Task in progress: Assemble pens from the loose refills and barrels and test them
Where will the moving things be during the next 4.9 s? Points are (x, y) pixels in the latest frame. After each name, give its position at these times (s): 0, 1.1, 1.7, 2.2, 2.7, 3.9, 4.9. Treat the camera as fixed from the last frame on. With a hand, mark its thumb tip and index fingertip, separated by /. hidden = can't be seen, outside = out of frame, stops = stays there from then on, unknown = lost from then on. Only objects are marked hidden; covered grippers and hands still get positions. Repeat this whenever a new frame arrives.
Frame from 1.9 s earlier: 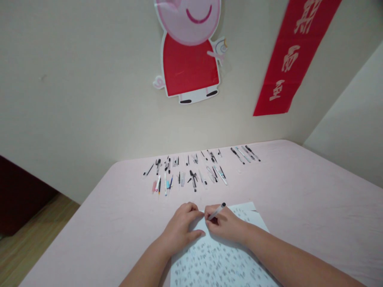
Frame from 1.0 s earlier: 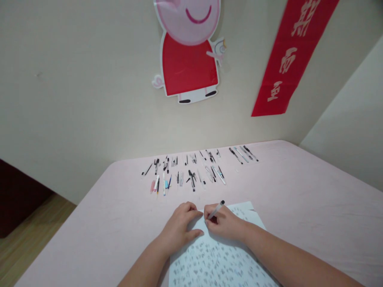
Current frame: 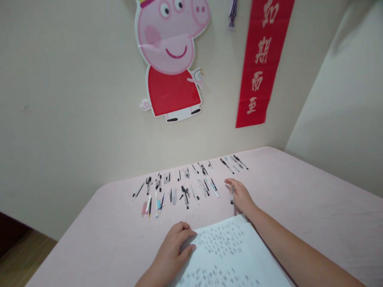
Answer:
clear pen with black end: (232, 195) (221, 200) (203, 256) (214, 235) (210, 220) (206, 220) (204, 220)
clear pen cap: hidden (218, 188) (190, 222) (186, 226) (186, 230) (185, 235) (186, 237)
left hand: (193, 246)/(198, 238) (186, 230)/(191, 227) (187, 234)/(190, 229) (184, 231)/(187, 227) (185, 233)/(188, 232) (188, 234)/(189, 236) (191, 235)/(191, 239)
right hand: (230, 186)/(224, 182) (219, 191)/(214, 183) (198, 252)/(184, 237) (200, 237)/(189, 231) (200, 227)/(200, 229) (198, 223)/(202, 226) (198, 223)/(202, 227)

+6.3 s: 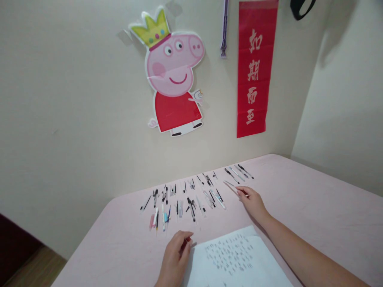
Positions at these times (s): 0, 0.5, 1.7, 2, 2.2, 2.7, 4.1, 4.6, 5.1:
clear pen with black end: (233, 189) (232, 190) (226, 177) stops
clear pen cap: (227, 183) (227, 184) (223, 173) stops
white pen barrel: (220, 199) (220, 199) (220, 199) (220, 199) (220, 199) (220, 199) (219, 199) (213, 197) (187, 237)
left hand: (190, 242)/(194, 238) (191, 242)/(195, 240) (194, 242)/(196, 240) (195, 244)/(197, 245) (194, 245)/(199, 247) (194, 248)/(199, 252) (194, 246)/(199, 250) (191, 246)/(197, 240) (196, 248)/(199, 240)
right hand: (238, 192)/(235, 189) (239, 198)/(234, 192) (229, 183)/(225, 178) (230, 190)/(227, 186) (232, 195)/(227, 193) (232, 196)/(227, 195) (222, 206)/(224, 206) (221, 204)/(221, 208) (203, 245)/(204, 250)

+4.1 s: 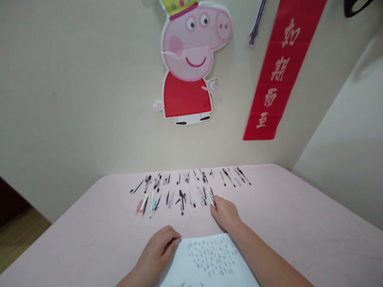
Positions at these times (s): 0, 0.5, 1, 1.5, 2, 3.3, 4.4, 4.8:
white pen barrel: (211, 198) (206, 195) (172, 229) (178, 236) (178, 231) (177, 229) stops
black ink refill: (212, 193) (212, 193) (212, 193) (212, 193) (216, 194) (200, 214) (184, 224) (184, 224)
left hand: (178, 239)/(182, 244) (174, 239)/(182, 234) (180, 243)/(184, 235) (177, 239)/(184, 233) (172, 237)/(182, 229) stops
right hand: (213, 205)/(215, 205) (212, 203)/(212, 207) (187, 241)/(187, 246) (217, 202)/(219, 201) (222, 203)/(223, 206) (187, 223)/(186, 225) (217, 201)/(212, 199) (216, 203)/(213, 202)

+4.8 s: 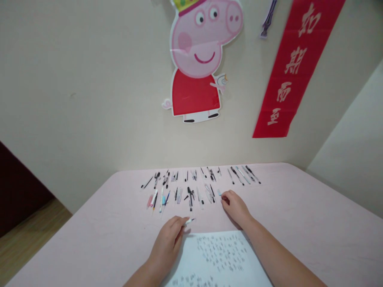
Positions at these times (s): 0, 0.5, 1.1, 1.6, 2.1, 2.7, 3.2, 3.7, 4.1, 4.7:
white pen barrel: (187, 222) (186, 222) (186, 223) (188, 224) (189, 226) stops
small silver pen tip: (223, 199) (209, 203) (199, 218) (197, 221) (195, 224) (196, 225) stops
left hand: (184, 228)/(190, 221) (185, 227)/(190, 221) (186, 227)/(190, 223) (188, 228)/(193, 225) (186, 230)/(193, 227) stops
right hand: (225, 200)/(221, 200) (212, 206)/(209, 204) (197, 220)/(200, 218) (195, 224)/(197, 223) (195, 227)/(194, 227) (197, 228)/(194, 231) (197, 229)/(196, 230) (198, 227)/(197, 230) (197, 228)/(196, 231) (196, 230)/(196, 230)

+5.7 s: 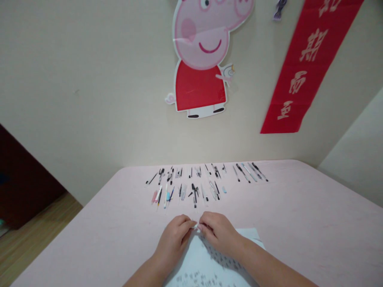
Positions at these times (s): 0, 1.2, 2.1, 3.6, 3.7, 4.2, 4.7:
white pen barrel: (196, 226) (198, 219) (199, 216) (212, 225) stops
small silver pen tip: (199, 226) (206, 213) (209, 203) (201, 235) stops
left hand: (191, 229)/(198, 226) (192, 227)/(195, 219) (192, 230)/(196, 218) (187, 237)/(195, 240) stops
right hand: (201, 226)/(201, 232) (204, 213)/(207, 217) (206, 218)/(198, 205) (205, 237)/(201, 239) stops

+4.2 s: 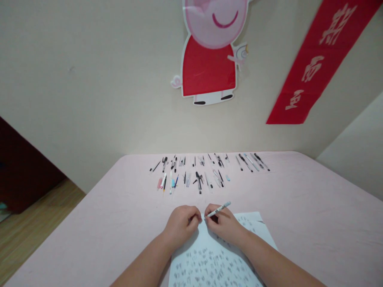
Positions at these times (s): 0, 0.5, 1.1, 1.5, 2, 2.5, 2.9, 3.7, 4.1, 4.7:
white pen barrel: (218, 210) (218, 209) (223, 205) (225, 218) (230, 211) (232, 189) (229, 187) (227, 188) (203, 212) (205, 215)
small silver pen tip: (206, 218) (206, 218) (208, 214) (208, 201) (219, 190) (237, 173) (232, 172) (215, 181) (201, 189) (202, 193)
translucent light blue pen cap: (227, 178) (227, 178) (227, 178) (227, 178) (227, 178) (227, 178) (227, 176) (227, 177) (198, 201) (193, 203)
left hand: (195, 219)/(202, 222) (195, 219)/(202, 222) (194, 219)/(202, 222) (193, 216)/(200, 220) (193, 215)/(200, 218) (193, 214)/(200, 219) (193, 214)/(200, 219) (194, 205)/(196, 208) (197, 200)/(196, 199) (195, 204)/(192, 202)
right hand: (210, 219)/(206, 221) (211, 219)/(207, 221) (211, 216)/(208, 217) (208, 208)/(202, 210) (216, 196)/(211, 194) (232, 184)/(230, 173) (232, 184)/(226, 173) (226, 182)/(223, 173) (200, 206)/(192, 198) (198, 211)/(189, 199)

